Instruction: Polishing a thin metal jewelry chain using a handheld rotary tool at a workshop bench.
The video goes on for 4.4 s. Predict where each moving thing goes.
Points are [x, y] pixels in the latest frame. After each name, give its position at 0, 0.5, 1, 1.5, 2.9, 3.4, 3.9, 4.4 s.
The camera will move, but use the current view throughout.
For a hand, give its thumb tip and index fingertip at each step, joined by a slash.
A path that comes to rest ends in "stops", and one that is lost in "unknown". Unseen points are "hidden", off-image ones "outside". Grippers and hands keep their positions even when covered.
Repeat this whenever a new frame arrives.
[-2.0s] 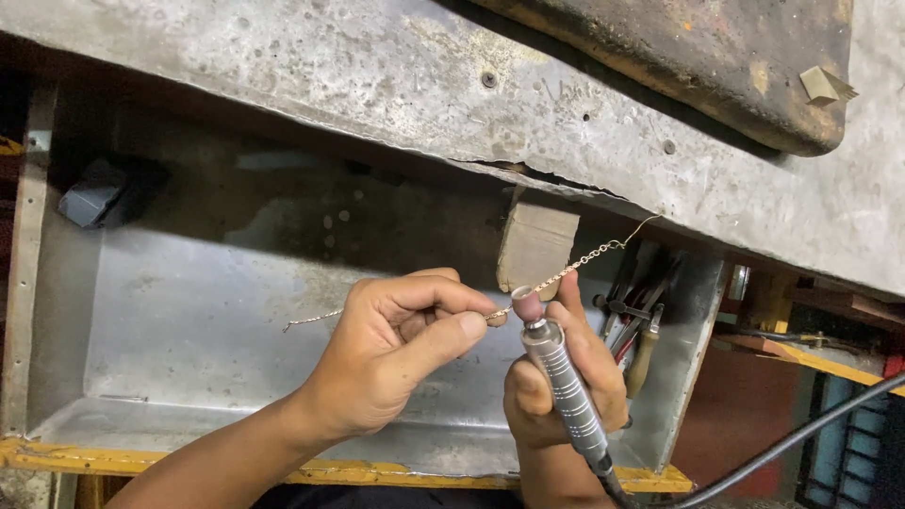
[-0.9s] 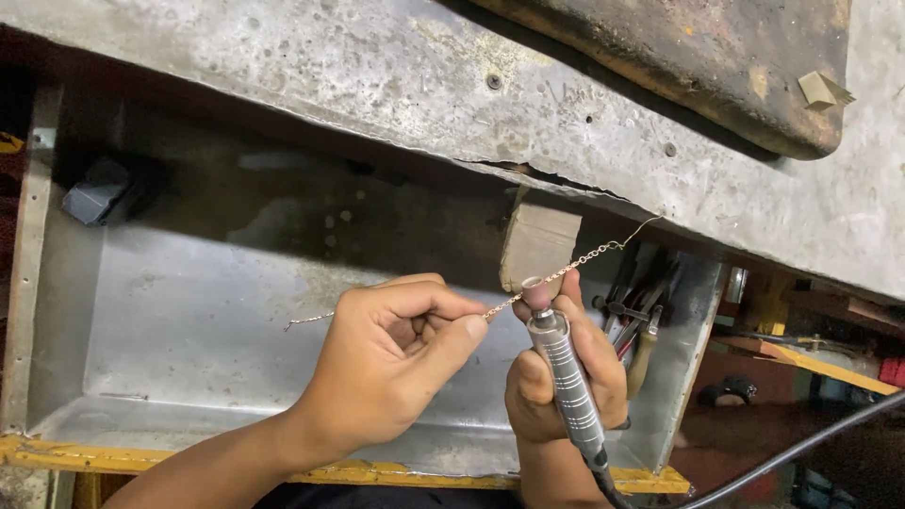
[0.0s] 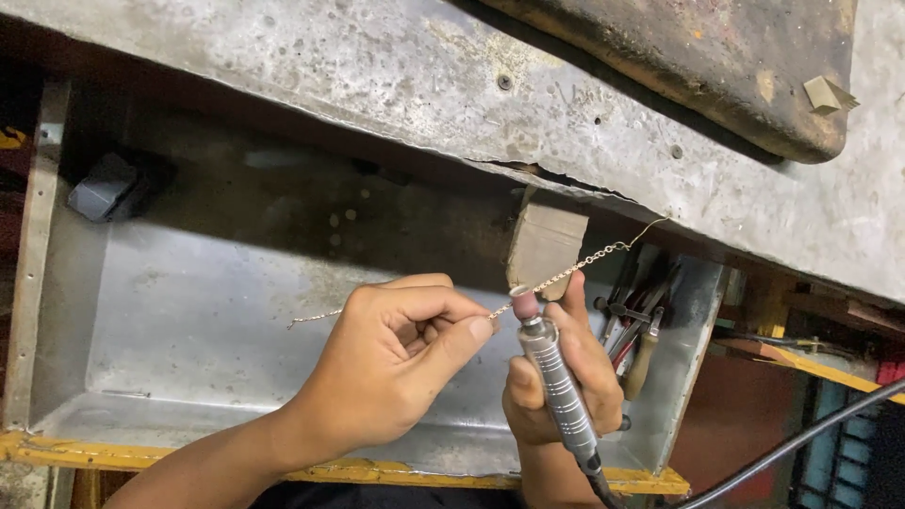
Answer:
silver rotary tool with pink tip: [559, 382] [553, 384] [546, 387] [537, 393] [549, 386] [538, 390] [530, 395] [531, 394]
left hand: [485, 322]/[497, 342] [482, 324]/[497, 343] [479, 323]/[492, 346] [476, 325]/[487, 347] [470, 323]/[477, 348] [469, 323]/[478, 348] [468, 322]/[468, 352] [467, 325]/[479, 347]
right hand: [523, 376]/[561, 344] [517, 373]/[555, 346] [510, 379]/[547, 346] [501, 382]/[535, 353] [513, 374]/[554, 346] [503, 383]/[539, 350] [496, 387]/[532, 357] [498, 384]/[532, 356]

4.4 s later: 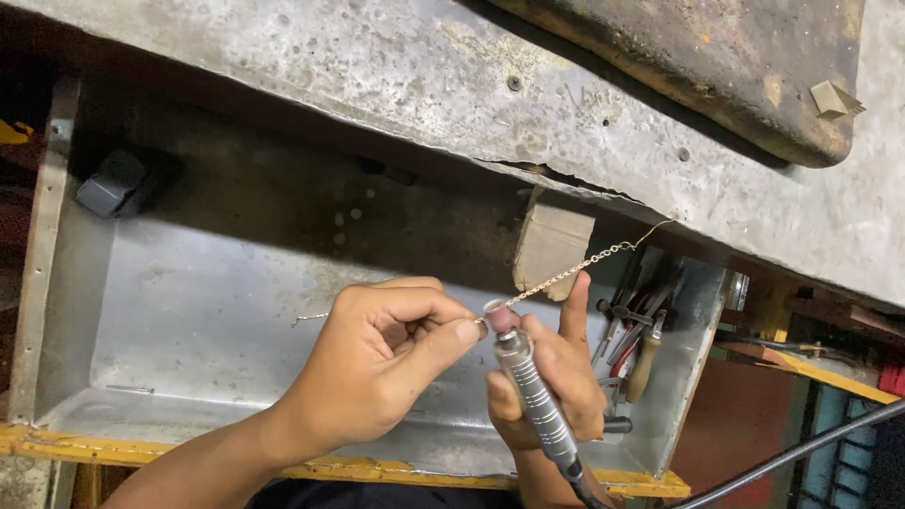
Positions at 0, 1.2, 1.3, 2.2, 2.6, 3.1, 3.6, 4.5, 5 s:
silver rotary tool with pink tip: [536, 394] [548, 383] [532, 392] [523, 394] [532, 389] [544, 387] [531, 396] [561, 395] [531, 406]
left hand: [474, 325]/[485, 347] [468, 325]/[471, 354] [465, 325]/[470, 351] [464, 326]/[482, 338] [463, 327]/[468, 352] [461, 322]/[464, 352] [462, 324]/[465, 351] [454, 317]/[478, 312] [457, 323]/[482, 326]
right hand: [503, 384]/[538, 356] [511, 368]/[549, 338] [502, 378]/[539, 349] [487, 384]/[520, 352] [499, 376]/[533, 348] [513, 375]/[550, 348] [494, 381]/[526, 353] [530, 387]/[568, 356] [498, 407]/[532, 364]

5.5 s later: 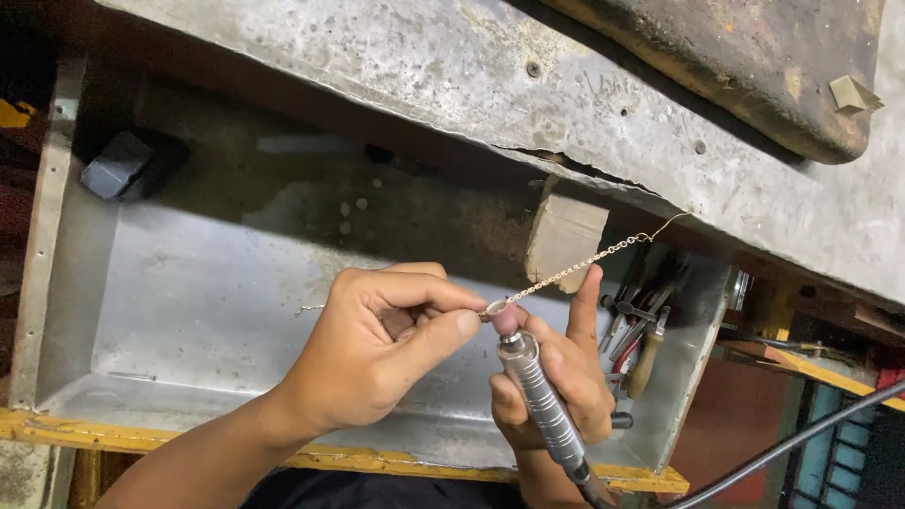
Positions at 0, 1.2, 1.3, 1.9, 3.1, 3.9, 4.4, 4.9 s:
left hand: [473, 316]/[491, 320] [468, 318]/[482, 325] [466, 320]/[486, 322] [468, 318]/[482, 325] [466, 318]/[488, 322] [467, 317]/[485, 324] [467, 315]/[487, 322] [460, 308]/[481, 304]
right hand: [508, 390]/[543, 354] [499, 378]/[535, 348] [486, 382]/[524, 354] [499, 387]/[537, 352] [498, 383]/[533, 353] [499, 384]/[536, 352] [509, 386]/[544, 352] [524, 377]/[559, 348]

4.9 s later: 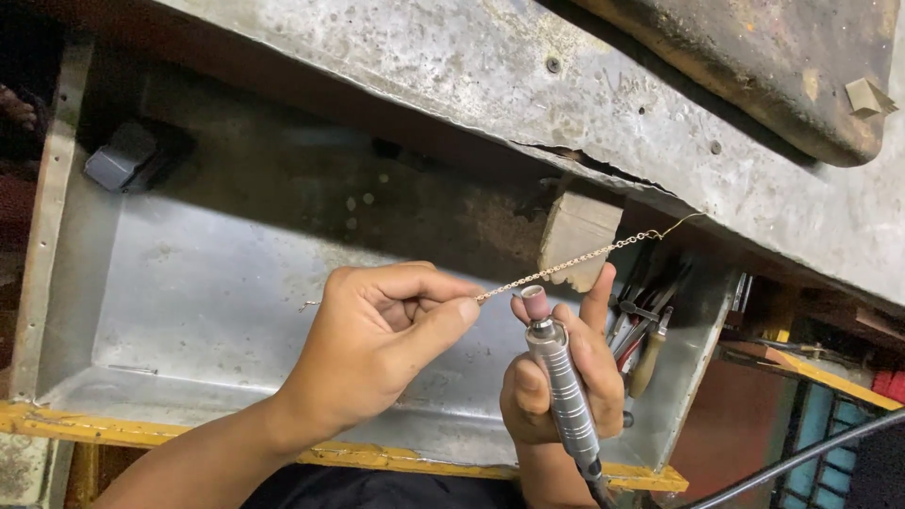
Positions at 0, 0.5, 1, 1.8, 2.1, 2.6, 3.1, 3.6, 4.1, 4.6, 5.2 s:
thin metal jewelry chain: [564, 266] [566, 269] [568, 271] [559, 269] [559, 265] [549, 286] [568, 280] [561, 285] [553, 285] stops
silver rotary tool with pink tip: [566, 387] [558, 388] [557, 388] [570, 396] [571, 400] [588, 432] [567, 411] [560, 398] [542, 395] stops
left hand: [472, 305]/[492, 301] [477, 306]/[488, 312] [477, 313]/[488, 312] [471, 301]/[487, 300] [457, 281]/[486, 294] [479, 317]/[489, 313] [482, 322]/[493, 322] [484, 324]/[497, 322] [479, 322]/[497, 318] [479, 318]/[498, 318] [476, 322]/[480, 329]
right hand: [536, 375]/[571, 347] [524, 381]/[562, 345] [524, 379]/[562, 347] [537, 383]/[565, 337] [539, 387]/[575, 350] [554, 414]/[596, 377] [535, 393]/[576, 363] [530, 387]/[563, 357] [508, 384]/[548, 359] [508, 381]/[543, 357] [510, 376]/[547, 352]

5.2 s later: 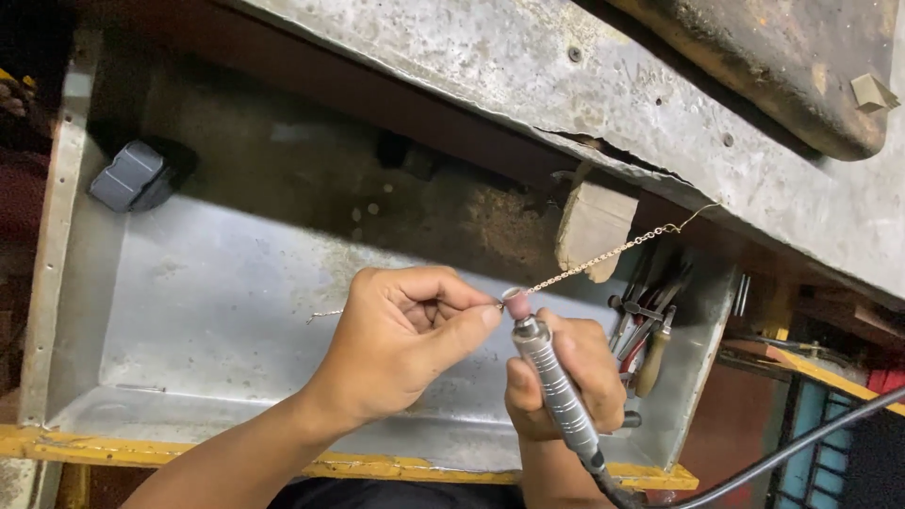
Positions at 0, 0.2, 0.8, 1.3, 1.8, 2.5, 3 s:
silver rotary tool with pink tip: [559, 383] [567, 376] [577, 369] [575, 367] [557, 373] [552, 376] [559, 376]
right hand: [528, 367]/[566, 341] [535, 359]/[577, 340] [545, 348]/[589, 334] [544, 355]/[584, 329] [521, 360]/[557, 335] [514, 356]/[555, 337] [521, 356]/[566, 336]

